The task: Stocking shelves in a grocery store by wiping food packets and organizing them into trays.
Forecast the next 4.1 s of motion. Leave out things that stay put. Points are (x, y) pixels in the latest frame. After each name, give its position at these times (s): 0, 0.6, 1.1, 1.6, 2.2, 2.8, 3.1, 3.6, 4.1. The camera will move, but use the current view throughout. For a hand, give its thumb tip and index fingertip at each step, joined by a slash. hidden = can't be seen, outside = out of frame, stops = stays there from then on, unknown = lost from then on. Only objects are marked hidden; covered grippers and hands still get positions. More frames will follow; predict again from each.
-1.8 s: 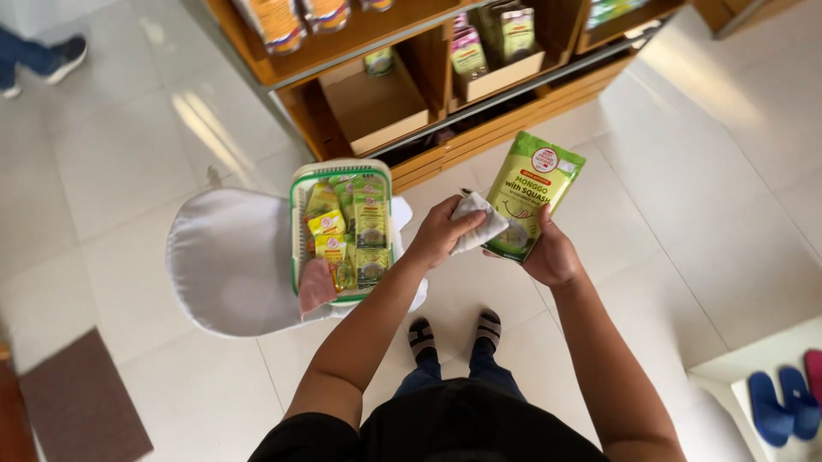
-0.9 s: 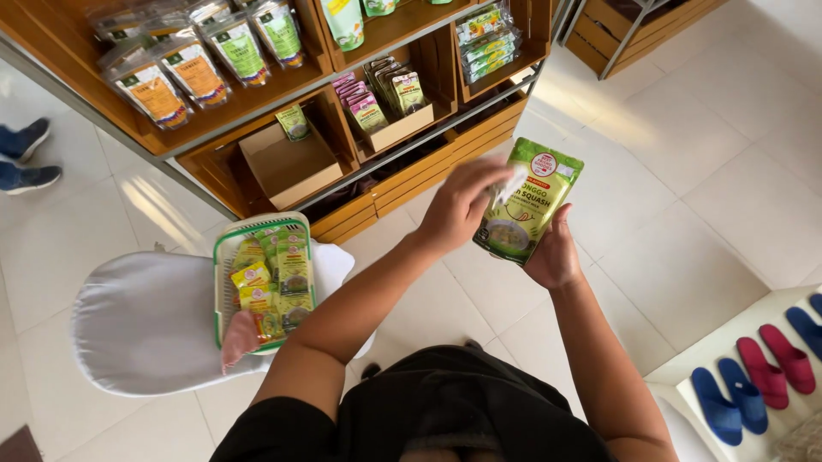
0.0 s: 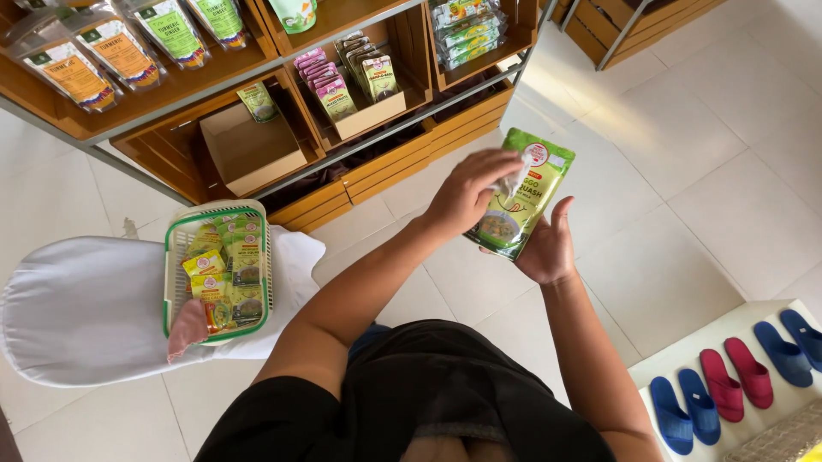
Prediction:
white wiping cloth: (514, 177) (469, 233) (429, 177) (448, 121) (455, 195) (505, 196) (508, 210) (437, 207) (376, 206)
green monggo with squash packet: (520, 195) (465, 146) (429, 153) (429, 178) (489, 186) (457, 210) (481, 196) (435, 157) (318, 130)
left hand: (491, 176)/(519, 160) (462, 232)/(477, 235) (420, 181)/(437, 171) (439, 127)/(454, 115) (435, 190)/(456, 180) (490, 191)/(510, 184) (495, 213)/(515, 200) (438, 203)/(439, 187) (367, 198)/(366, 193)
right hand: (577, 199)/(514, 189) (531, 165)/(485, 158) (489, 170)/(457, 166) (481, 193)/(469, 188) (524, 179)/(484, 177) (501, 187)/(455, 207) (507, 184)/(467, 191) (471, 149)/(452, 161) (374, 160)/(375, 148)

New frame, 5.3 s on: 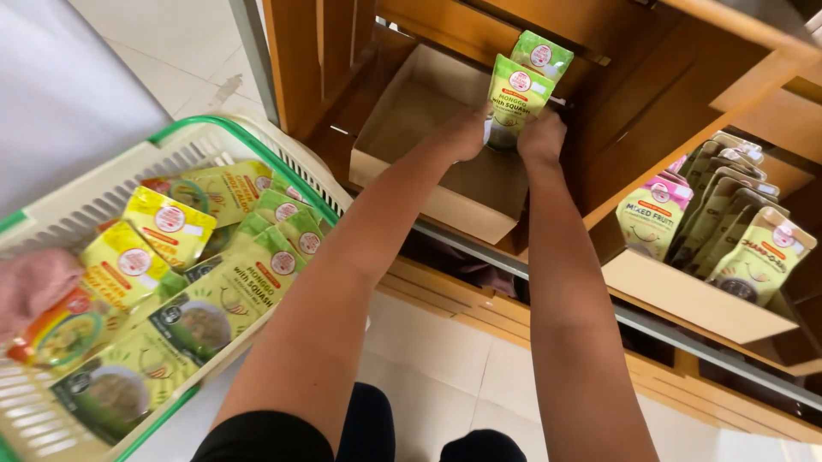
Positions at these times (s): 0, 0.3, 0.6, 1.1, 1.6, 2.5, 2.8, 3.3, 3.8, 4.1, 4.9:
white wiping cloth: (487, 130) (486, 130) (491, 132) (441, 223) (263, 387) outside outside hidden hidden hidden hidden
green monggo with squash packet: (516, 100) (510, 90) (513, 81) (535, 146) stops
green monggo with squash packet: (231, 295) (231, 295) (231, 295) (231, 295) (292, 335) hidden hidden hidden hidden hidden hidden
left hand: (480, 135)/(487, 109) (478, 136)/(488, 112) (484, 136)/(497, 128) (428, 215)/(433, 195) (261, 378)/(253, 358) outside outside unknown
right hand: (531, 113)/(533, 119) (528, 108)/(531, 105) (524, 114)/(554, 94) (480, 232)/(499, 208) (327, 311)/(323, 274) outside outside unknown

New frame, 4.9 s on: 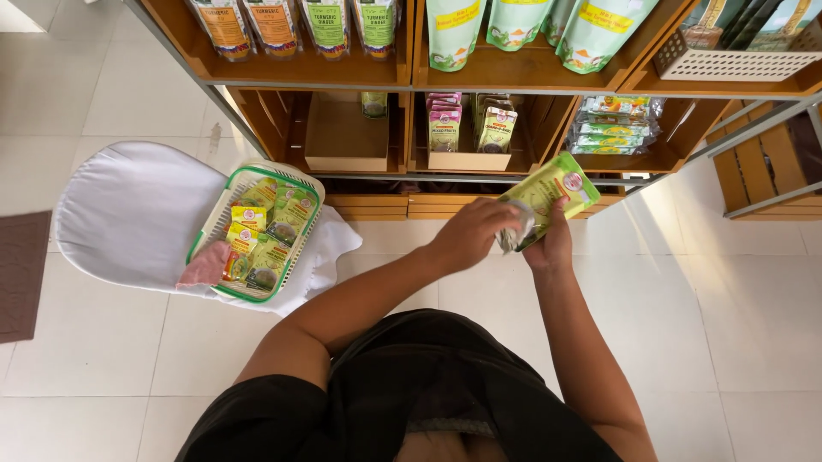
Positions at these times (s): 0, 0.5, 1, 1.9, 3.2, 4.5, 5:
white wiping cloth: (516, 225) (467, 200) (448, 201) (505, 225) (460, 277) (358, 149) (370, 120)
green monggo with squash packet: (548, 200) (526, 209) (500, 209) (502, 263) (501, 221) (371, 133) (377, 102)
left hand: (492, 225)/(521, 223) (456, 210)/(461, 193) (439, 217)/(441, 199) (485, 226)/(500, 221) (456, 273)/(454, 258) (356, 134)/(360, 135) (363, 107)/(363, 106)
right hand: (572, 199)/(542, 189) (550, 208)/(523, 200) (539, 201)/(499, 196) (529, 240)/(490, 226) (515, 217)/(517, 213) (380, 141)/(384, 141) (392, 105)/(397, 96)

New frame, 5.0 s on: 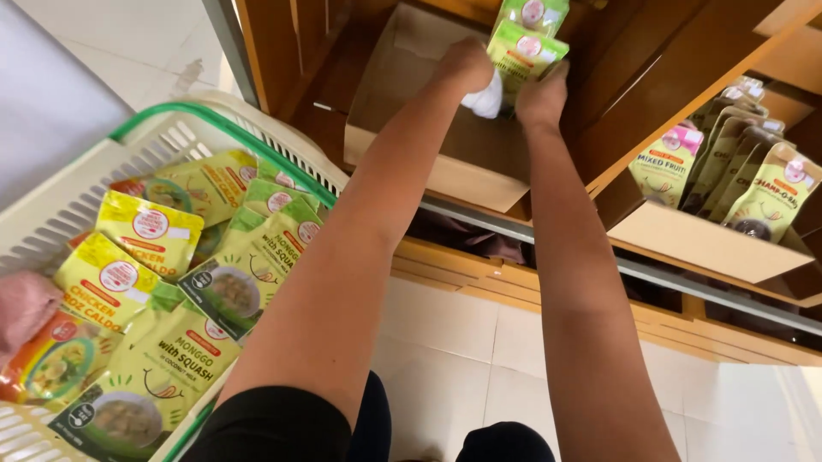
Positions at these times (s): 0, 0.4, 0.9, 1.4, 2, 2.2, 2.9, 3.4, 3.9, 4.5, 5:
white wiping cloth: (484, 96) (470, 116) (463, 139) (269, 209) (187, 399) (166, 408) outside hidden hidden hidden hidden
green monggo with squash packet: (521, 62) (512, 54) (498, 64) (487, 87) stops
left hand: (483, 67)/(479, 67) (472, 94)/(467, 91) (467, 105)/(462, 97) (263, 217)/(273, 184) (171, 376)/(187, 369) (157, 385)/(174, 376) outside/(297, 455) unknown
right hand: (537, 79)/(551, 65) (519, 88)/(528, 58) (503, 113)/(515, 80) (360, 261)/(360, 242) (304, 285)/(267, 269) (305, 293)/(294, 283) outside unknown

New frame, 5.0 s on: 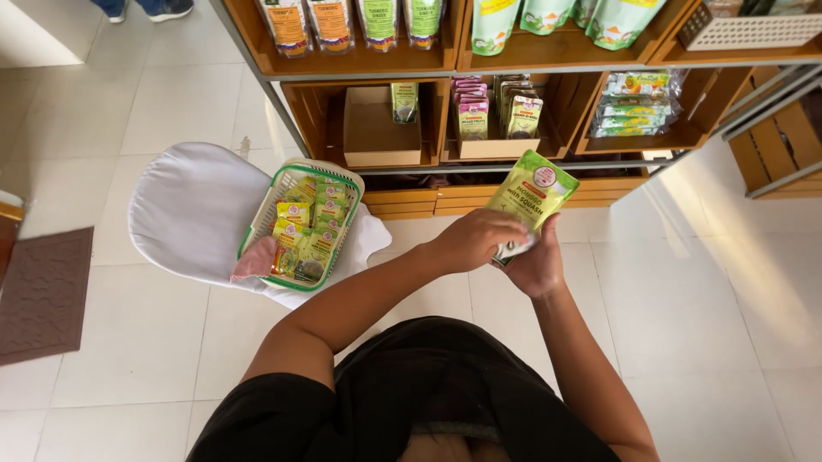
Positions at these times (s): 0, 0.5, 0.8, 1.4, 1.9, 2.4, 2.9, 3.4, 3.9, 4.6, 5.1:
white wiping cloth: (516, 244) (517, 249) (504, 221) (509, 234) (509, 203) (485, 225) (435, 277) (408, 226) (403, 184) (396, 149) (393, 132)
green monggo with squash packet: (529, 205) (539, 206) (535, 217) (548, 239) (504, 251) (497, 246) (465, 215) (466, 205) (429, 162) (401, 110) (396, 102)
left hand: (499, 232)/(523, 241) (502, 252)/(520, 260) (484, 223)/(507, 221) (487, 239)/(510, 233) (495, 206)/(518, 202) (470, 230)/(493, 219) (431, 268)/(433, 255) (406, 224)/(407, 215) (406, 179)/(407, 175) (387, 118)/(388, 116) (390, 118)/(388, 116)
right hand: (566, 207)/(505, 206) (576, 213)/(526, 203) (560, 218)/(529, 214) (565, 223)/(529, 220) (523, 232)/(478, 232) (519, 225)/(489, 220) (483, 216)/(488, 207) (485, 218)/(485, 210) (441, 169)/(440, 164) (413, 106)/(416, 107) (401, 109)/(403, 89)

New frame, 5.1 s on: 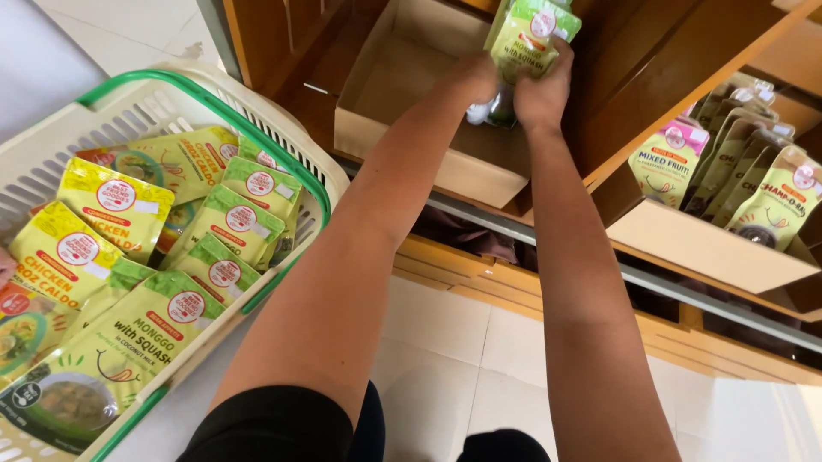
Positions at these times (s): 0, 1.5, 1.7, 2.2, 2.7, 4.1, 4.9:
white wiping cloth: (479, 110) outside outside outside hidden hidden hidden
green monggo with squash packet: (527, 54) (520, 119) stops
green monggo with squash packet: (113, 359) (156, 378) outside hidden hidden hidden hidden
left hand: (488, 83)/(485, 77) (124, 460)/(163, 453) outside/(136, 448) outside unknown
right hand: (528, 75)/(557, 33) (263, 323)/(272, 309) (182, 363)/(182, 342) outside unknown

